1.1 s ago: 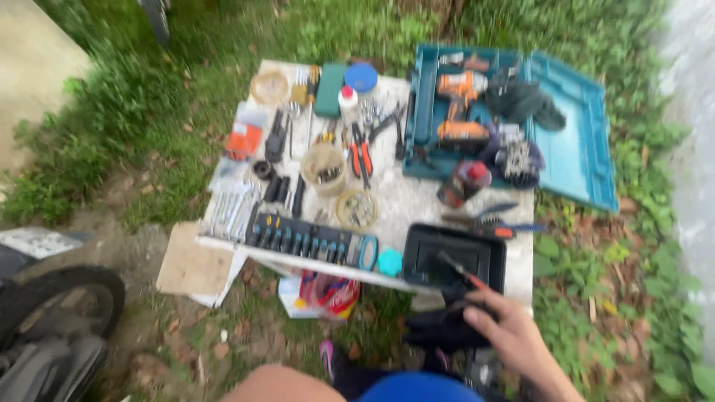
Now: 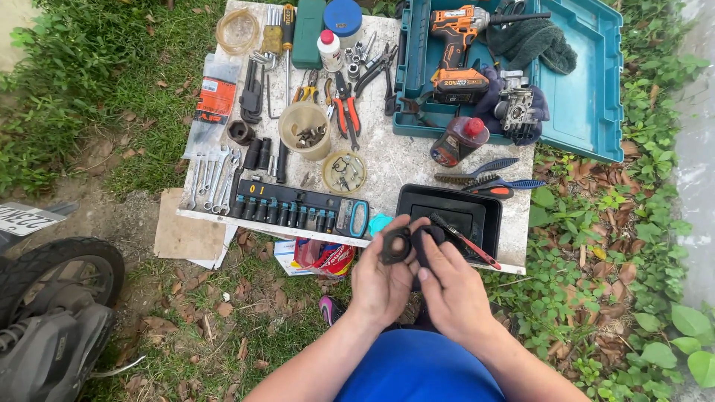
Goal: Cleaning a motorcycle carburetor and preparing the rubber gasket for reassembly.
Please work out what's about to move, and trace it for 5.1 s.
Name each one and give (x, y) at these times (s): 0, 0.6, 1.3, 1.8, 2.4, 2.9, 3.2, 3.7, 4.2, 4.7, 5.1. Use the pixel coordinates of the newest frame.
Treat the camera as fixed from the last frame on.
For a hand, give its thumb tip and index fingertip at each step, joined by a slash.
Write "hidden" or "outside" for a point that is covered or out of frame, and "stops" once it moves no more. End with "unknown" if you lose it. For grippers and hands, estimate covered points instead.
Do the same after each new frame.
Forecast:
dark rubber gasket: (395, 245) (405, 233) (400, 234) (421, 243) (402, 237) (398, 235) (406, 237) (426, 239) (421, 236) (431, 248) (417, 245)
black cloth: (427, 246) (418, 255) (412, 261) (420, 285) (424, 280) (445, 277) (448, 284) (429, 285) (429, 274) (437, 281) (417, 319)
left hand: (379, 235)/(406, 221) (386, 220)/(414, 214) (379, 218)/(411, 211) (409, 233)/(438, 235) (387, 215)/(415, 218) (405, 224)/(389, 194) (374, 221)/(402, 198) (413, 236)/(428, 213) (404, 221)/(429, 207) (413, 247)/(446, 235) (428, 238)/(448, 247)
right hand: (424, 271)/(423, 234) (420, 283)/(399, 259) (411, 292)/(391, 258) (428, 295)/(413, 249) (445, 290)/(431, 251) (478, 267)/(470, 240) (482, 271)/(477, 241) (429, 277)/(415, 243) (442, 290)/(419, 263) (458, 284)/(437, 259) (427, 299)/(414, 262)

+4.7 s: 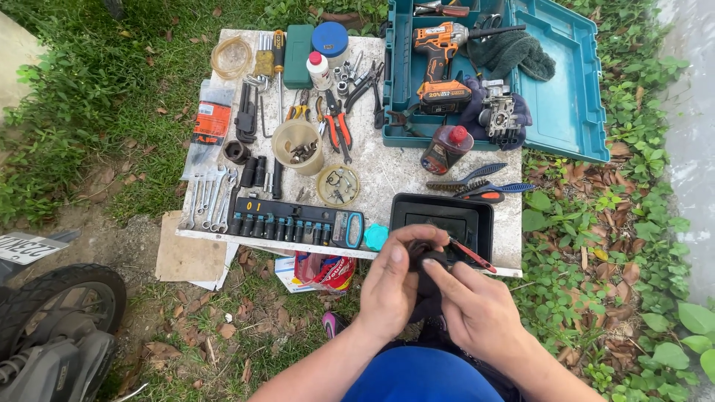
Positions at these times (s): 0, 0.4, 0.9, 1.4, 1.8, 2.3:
dark rubber gasket: (418, 250) (406, 248) (394, 247) (398, 244) (374, 249) (347, 255)
black cloth: (429, 284) (413, 324) (442, 271) (407, 288) (427, 283) (409, 295)
left hand: (399, 249)/(432, 237) (416, 241)/(437, 249) (373, 227)/(393, 226) (385, 231)/(399, 230) (413, 297)/(403, 306) (355, 247)/(358, 243)
right hand: (449, 286)/(428, 262) (421, 302)/(407, 267) (469, 267)/(473, 230) (415, 295)/(401, 266) (439, 265)/(434, 236) (424, 272)/(420, 262)

